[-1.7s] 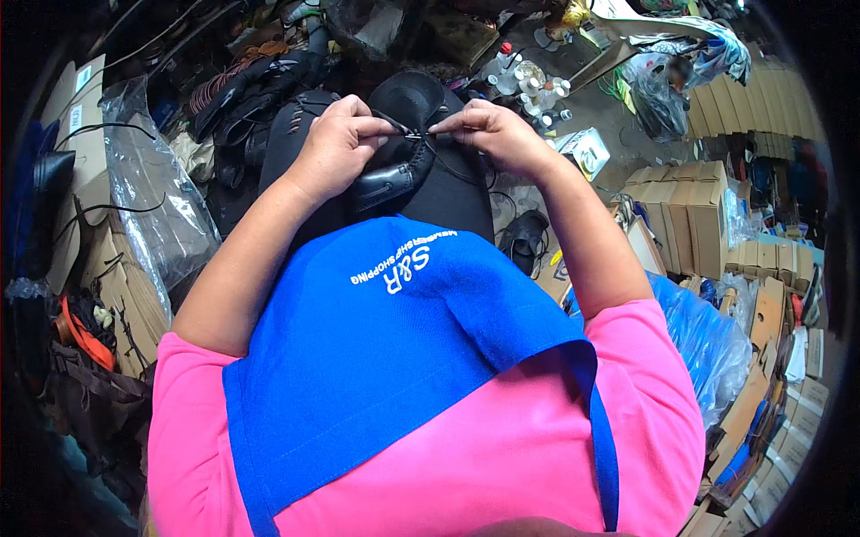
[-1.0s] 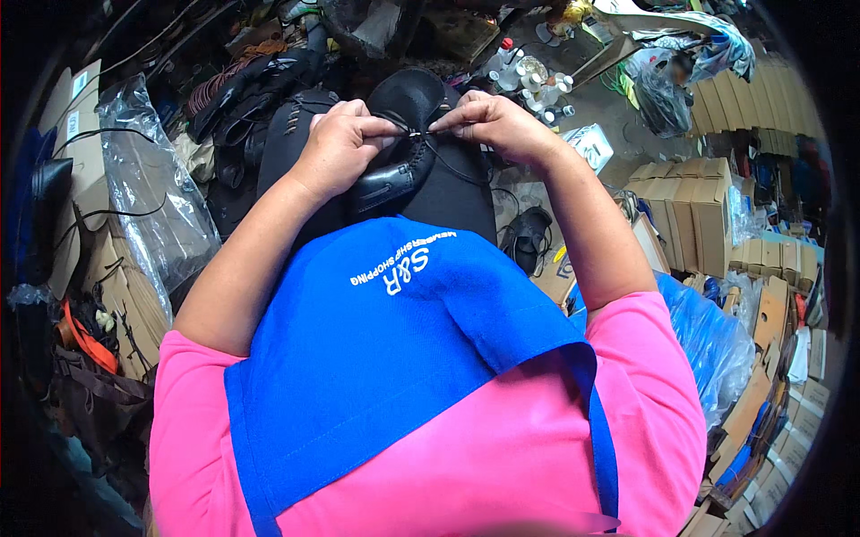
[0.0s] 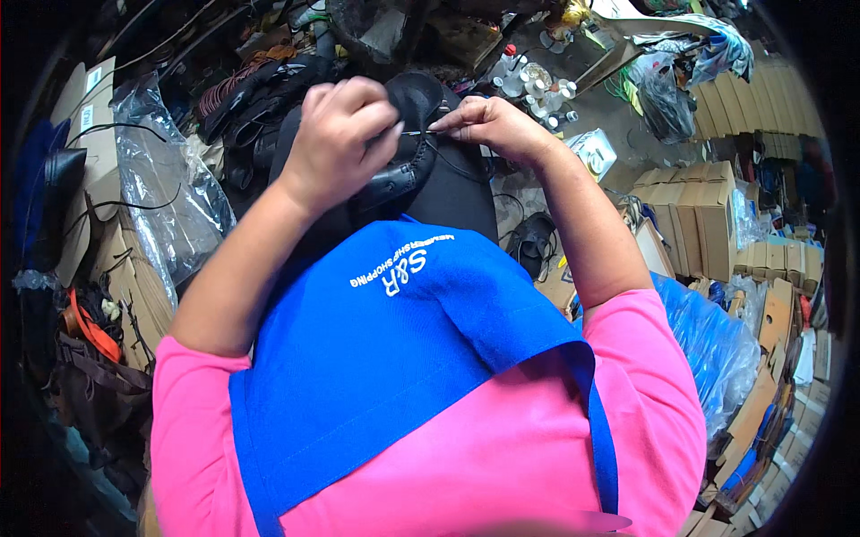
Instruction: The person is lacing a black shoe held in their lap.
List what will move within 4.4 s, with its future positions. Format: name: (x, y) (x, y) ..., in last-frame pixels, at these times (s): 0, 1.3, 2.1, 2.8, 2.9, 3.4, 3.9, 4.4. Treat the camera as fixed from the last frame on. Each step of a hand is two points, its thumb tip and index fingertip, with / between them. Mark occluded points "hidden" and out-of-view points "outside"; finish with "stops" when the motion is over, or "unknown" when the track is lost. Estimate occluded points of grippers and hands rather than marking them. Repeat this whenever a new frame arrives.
left hand: (395, 129)/(387, 123) (268, 51)/(260, 59) (396, 135)/(399, 120) (380, 151)/(383, 135) (384, 147)/(387, 132) (388, 149)/(389, 139) (410, 145)/(410, 134) (392, 143)/(389, 135)
right hand: (452, 141)/(431, 131) (455, 143)/(433, 131) (450, 144)/(433, 130) (448, 143)/(429, 128) (450, 143)/(429, 129) (445, 144)/(428, 127) (430, 138)/(429, 130) (461, 142)/(466, 137)

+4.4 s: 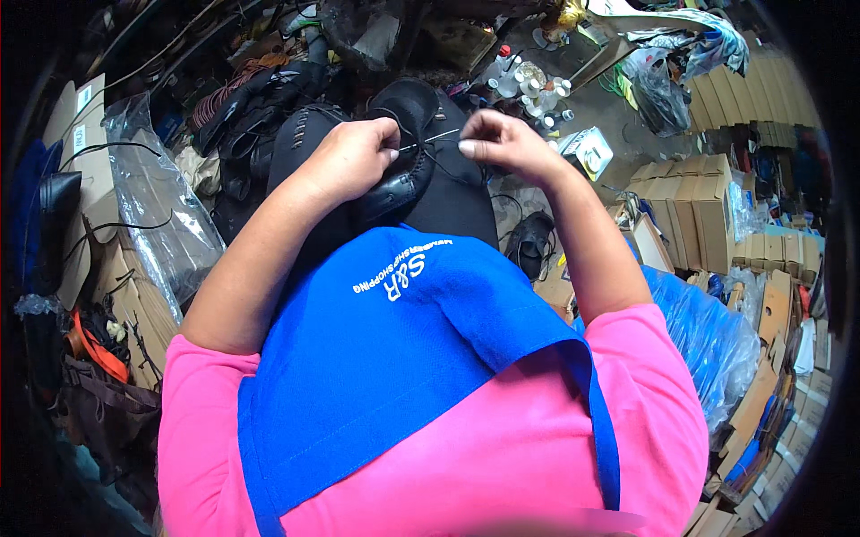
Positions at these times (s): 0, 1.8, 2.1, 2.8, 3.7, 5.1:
left hand: (391, 153)/(388, 145) (175, 167)/(177, 145) unknown
right hand: (461, 150)/(465, 145) (542, 160)/(537, 144) (648, 231)/(652, 225) (519, 138)/(525, 140) (449, 141)/(444, 132) (428, 139)/(429, 136)

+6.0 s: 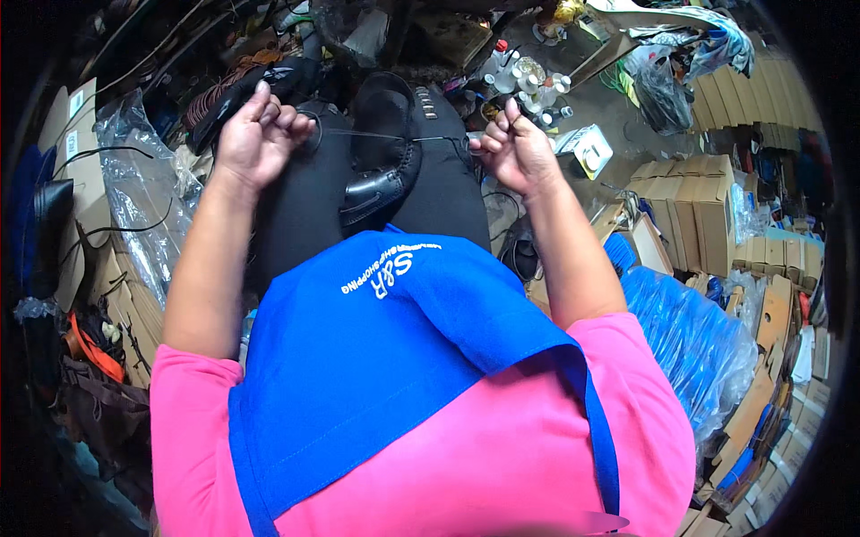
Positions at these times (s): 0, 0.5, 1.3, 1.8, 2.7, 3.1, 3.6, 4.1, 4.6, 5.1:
black leather shoe: (383, 153) (392, 141) (406, 155) (401, 159) (401, 164) (400, 162) (400, 162) (405, 166) (401, 168) (397, 174)
thin black lace: (406, 140) (398, 136) (417, 173) (418, 169) (419, 169) (415, 170) (428, 172) (414, 164) (414, 164) (429, 172)
left hand: (263, 80)/(265, 115) (389, 212)/(379, 173) (353, 190)/(376, 174) (375, 218)/(375, 186) (364, 162)/(367, 147) (273, 71)/(301, 84) (266, 81)/(274, 111) (375, 223)/(380, 186) (385, 169)/(386, 144) (428, 154)/(430, 126)
right hand: (514, 99)/(504, 125) (407, 114)/(397, 72) (436, 149)/(445, 161) (429, 151)/(445, 154) (442, 182)/(454, 159) (575, 89)/(540, 74) (501, 191)/(485, 191) (432, 149)/(448, 119) (420, 142)/(451, 119) (465, 190)/(485, 191)

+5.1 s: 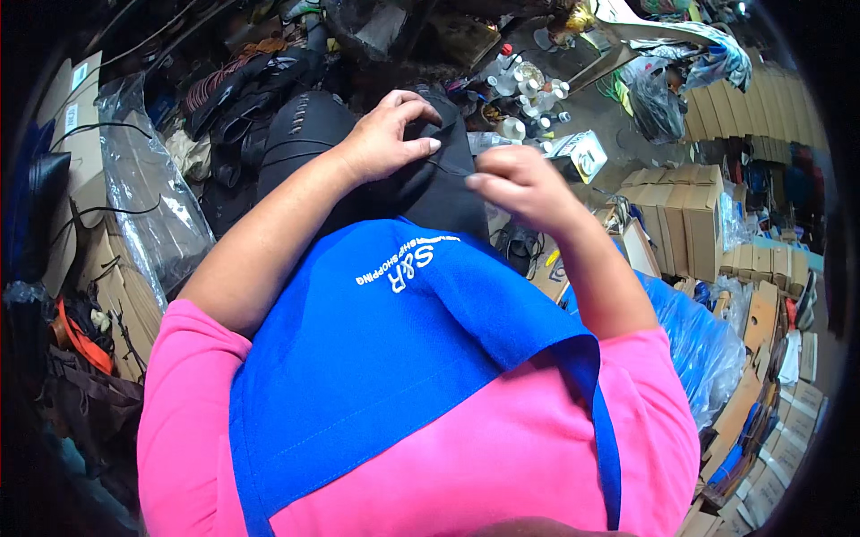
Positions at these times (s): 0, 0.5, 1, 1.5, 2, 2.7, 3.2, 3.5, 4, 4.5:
thin black lace: (437, 164) (435, 155) (433, 151) (437, 150) (437, 150) (438, 156) (432, 152) (426, 154) stops
left hand: (433, 147)/(434, 121) (418, 138)/(435, 127) (413, 140)/(437, 134) (415, 149)/(439, 136) (408, 147)/(444, 136) (417, 155)/(447, 132) (414, 151)/(446, 129) (386, 157)/(393, 110) (349, 149)/(376, 134) (375, 164)/(383, 151)
right hand: (472, 182)/(491, 184) (466, 167)/(452, 154) (466, 159)/(448, 148) (471, 159)/(450, 149) (467, 155)/(449, 145) (467, 164)/(450, 155) (446, 160)/(438, 151) (502, 183)/(510, 176) (449, 160)/(446, 146) (453, 176)/(440, 160)

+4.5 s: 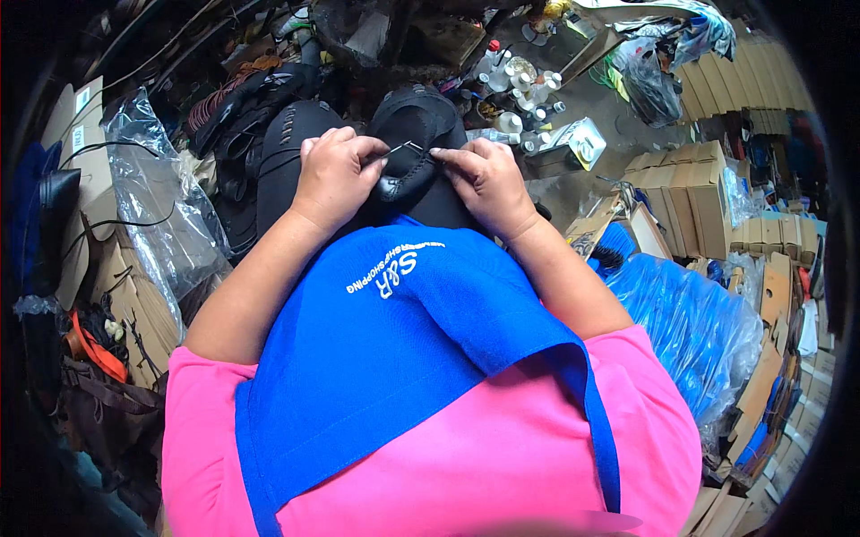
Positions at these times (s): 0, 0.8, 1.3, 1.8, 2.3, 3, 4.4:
left hand: (375, 163)/(382, 150) (386, 160)/(398, 147) (394, 155)/(404, 143) (380, 158)/(396, 144) (409, 157)/(409, 145) (406, 157)/(408, 144) (396, 151)/(399, 143)
right hand: (452, 170)/(437, 154) (455, 157)/(435, 148) (449, 157)/(431, 147) (445, 160)/(433, 139) (437, 156)/(429, 142) (439, 159)/(426, 146) (470, 131)/(469, 119)

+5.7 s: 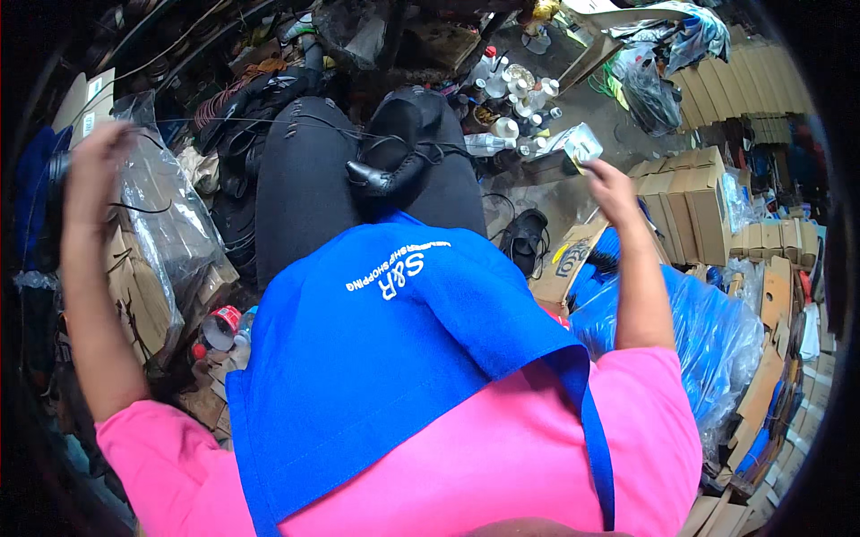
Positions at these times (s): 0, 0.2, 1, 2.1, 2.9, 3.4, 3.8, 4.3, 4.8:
black leather shoe: (396, 145) (396, 145) (396, 145) (418, 164) (418, 170) (414, 160) (417, 155) (417, 155) (436, 151)
thin black lace: (406, 144) (406, 144) (416, 143) (442, 158) (447, 155) (436, 155) (440, 152) (444, 161) (347, 129)
right hand: (586, 176)/(582, 165) (643, 219)/(646, 212) (531, 159)/(531, 167) (461, 169)/(457, 159) (466, 164)/(455, 162) (465, 176)/(475, 171) (545, 123)/(524, 124) (539, 210)/(534, 190) (456, 165)/(475, 159)

